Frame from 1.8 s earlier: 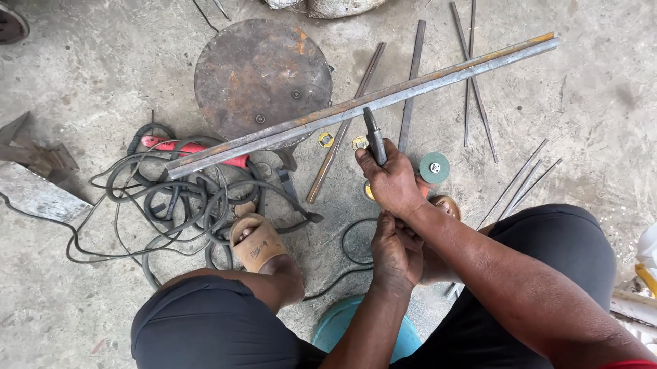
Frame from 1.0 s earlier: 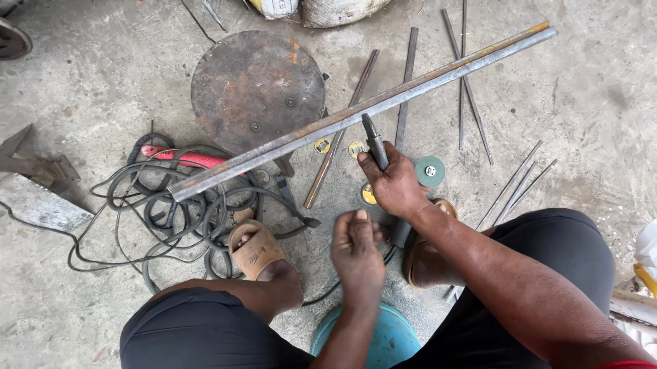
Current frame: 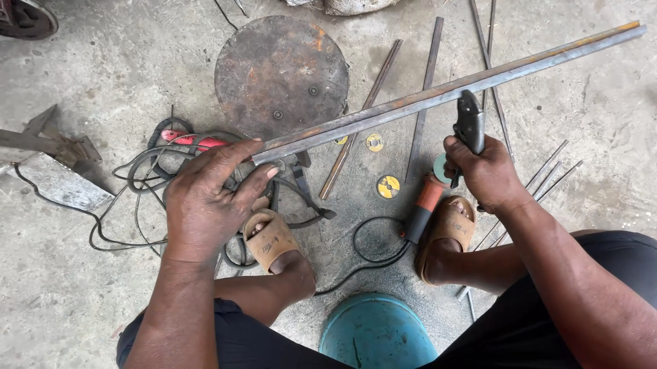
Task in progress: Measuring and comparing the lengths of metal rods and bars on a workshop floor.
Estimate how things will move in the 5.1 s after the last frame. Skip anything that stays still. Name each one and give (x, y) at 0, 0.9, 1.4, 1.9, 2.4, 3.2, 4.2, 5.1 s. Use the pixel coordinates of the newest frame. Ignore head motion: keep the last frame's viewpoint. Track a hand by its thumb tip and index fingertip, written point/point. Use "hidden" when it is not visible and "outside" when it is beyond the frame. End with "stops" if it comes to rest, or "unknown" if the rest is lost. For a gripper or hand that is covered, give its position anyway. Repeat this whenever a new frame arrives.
long paired steel angle bars: (447, 94) (474, 84) (459, 99) (447, 104) (459, 104) (450, 104) (366, 85) (360, 100)
locking pliers: (469, 131) (498, 125) (499, 132) (498, 133) (504, 134) (486, 136) (427, 123) (392, 141)
left hand: (271, 168)/(256, 145) (271, 162)/(260, 153) (274, 195)/(256, 180) (267, 199)/(262, 191) (253, 225)/(247, 200) (257, 185)/(251, 198) (472, 214)/(436, 148) (379, 134)/(365, 120)
right hand: (447, 140)/(452, 153) (467, 132)/(464, 157) (470, 141)/(467, 158) (469, 143)/(469, 158) (471, 144)/(469, 160) (456, 145)/(453, 155) (403, 125)/(403, 146) (373, 160)/(380, 151)

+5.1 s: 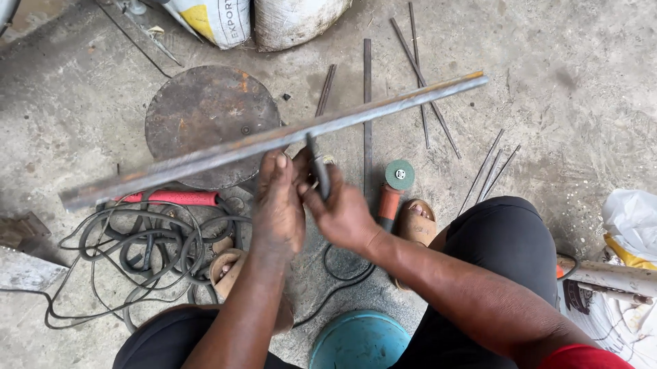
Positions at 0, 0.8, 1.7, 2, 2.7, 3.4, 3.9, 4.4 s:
long paired steel angle bars: (277, 138) (186, 178) (208, 174) (206, 175) (206, 162) (350, 202) (339, 207) (288, 183)
locking pliers: (319, 169) (186, 227) (194, 228) (199, 234) (238, 245) (275, 255) (270, 259) hidden
left hand: (294, 170)/(287, 156) (120, 178)/(143, 188) (135, 181)/(159, 178) (140, 181)/(166, 184) (246, 179)/(257, 183) (354, 244)/(349, 252) (345, 232)/(344, 243) (292, 189)/(292, 199)
right hand: (303, 190)/(312, 180) (427, 151)/(411, 161) (415, 145)/(414, 155) (412, 144)/(411, 157) (361, 180)/(358, 170) (353, 179)/(336, 178) (357, 168)/(342, 177) (329, 220)/(328, 230)

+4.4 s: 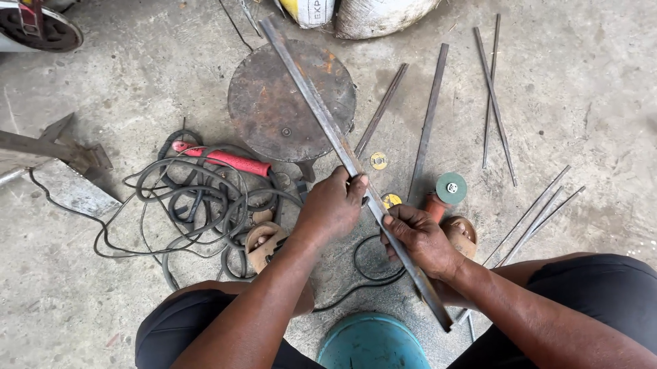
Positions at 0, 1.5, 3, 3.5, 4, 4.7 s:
long paired steel angle bars: (354, 172) (332, 130) (339, 144) (337, 139) stops
left hand: (364, 179)/(356, 188) (365, 212)/(365, 207) (381, 222)/(379, 230) (376, 225)/(379, 230) (375, 224)/(378, 228) (374, 222)/(356, 199)
right hand: (385, 218)/(380, 228) (393, 231)/(391, 231) (384, 249)/(392, 250) (395, 244)/(394, 247) (393, 243)/(393, 245) (387, 245)/(387, 246)

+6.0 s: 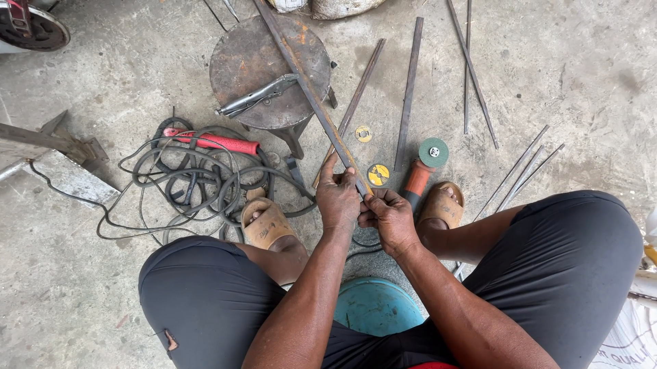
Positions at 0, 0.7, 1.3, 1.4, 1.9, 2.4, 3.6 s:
long paired steel angle bars: (310, 94) (308, 99) (308, 97) (308, 98) (311, 104) (306, 95) (293, 83)
locking pliers: (258, 95) (258, 95) (258, 95) (258, 95) (258, 95) (259, 92) (242, 93)
left hand: (347, 170)/(334, 154) (337, 153)/(349, 156) (332, 161)/(344, 163) (332, 161)/(342, 163) (340, 160)/(347, 160) (253, 101)/(243, 82) (217, 108)/(217, 102)
right hand: (366, 195)/(366, 197) (356, 204)/(357, 207) (365, 201)/(364, 201) (365, 200)/(365, 201) (359, 201)/(358, 204) (357, 208)/(355, 207) (362, 197)/(359, 195)

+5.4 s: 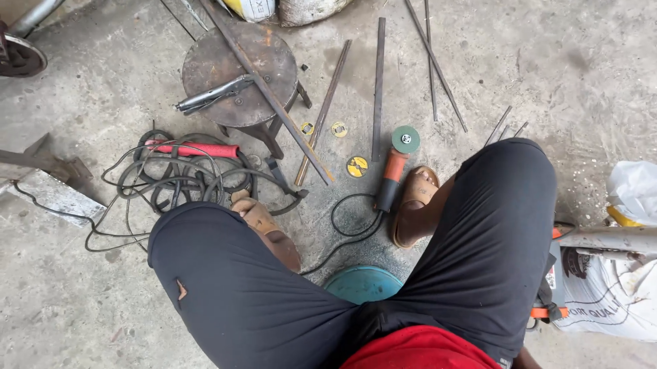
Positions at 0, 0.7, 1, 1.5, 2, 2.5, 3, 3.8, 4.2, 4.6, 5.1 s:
rusty welded angle bar: (323, 112) (323, 112) (323, 112) (323, 112) (323, 112) (327, 104) (326, 104) (332, 89) (323, 55) (245, 80) (254, 76)
narrow rusty steel bar: (379, 89) (379, 89) (384, 92) (375, 82) (363, 78) stops
right hand: (554, 286)/(556, 289) (417, 94)/(407, 89) (377, 179)/(377, 181) (364, 159)/(371, 167) (348, 159)/(354, 153) (317, 161)/(305, 148) (323, 169)/(328, 161) (338, 125)/(341, 135) (355, 126)/(353, 132) (338, 161)/(335, 175) (336, 157)/(330, 176)

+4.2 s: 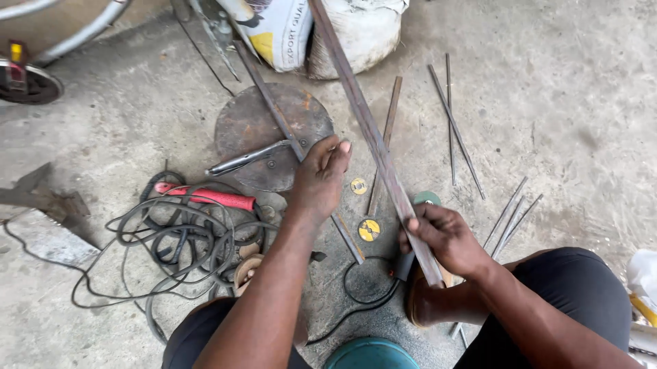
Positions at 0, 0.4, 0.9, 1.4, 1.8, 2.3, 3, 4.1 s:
rusty welded angle bar: (372, 138) (289, 158) (299, 156) (297, 163) (316, 163) (394, 199) (388, 225) (276, 184)
left hand: (343, 143)/(337, 140) (316, 172)/(333, 168) (311, 161)/(318, 163) (309, 168)/(310, 165) (336, 184)/(336, 186) (395, 240)/(398, 237) (397, 216)/(399, 207) (229, 140)/(226, 148)
right hand: (405, 222)/(402, 227) (382, 256)/(378, 271) (382, 253)/(371, 271) (376, 260)/(377, 269) (375, 255)/(370, 248) (409, 215)/(407, 206) (389, 245)/(390, 242) (414, 231)/(405, 254)

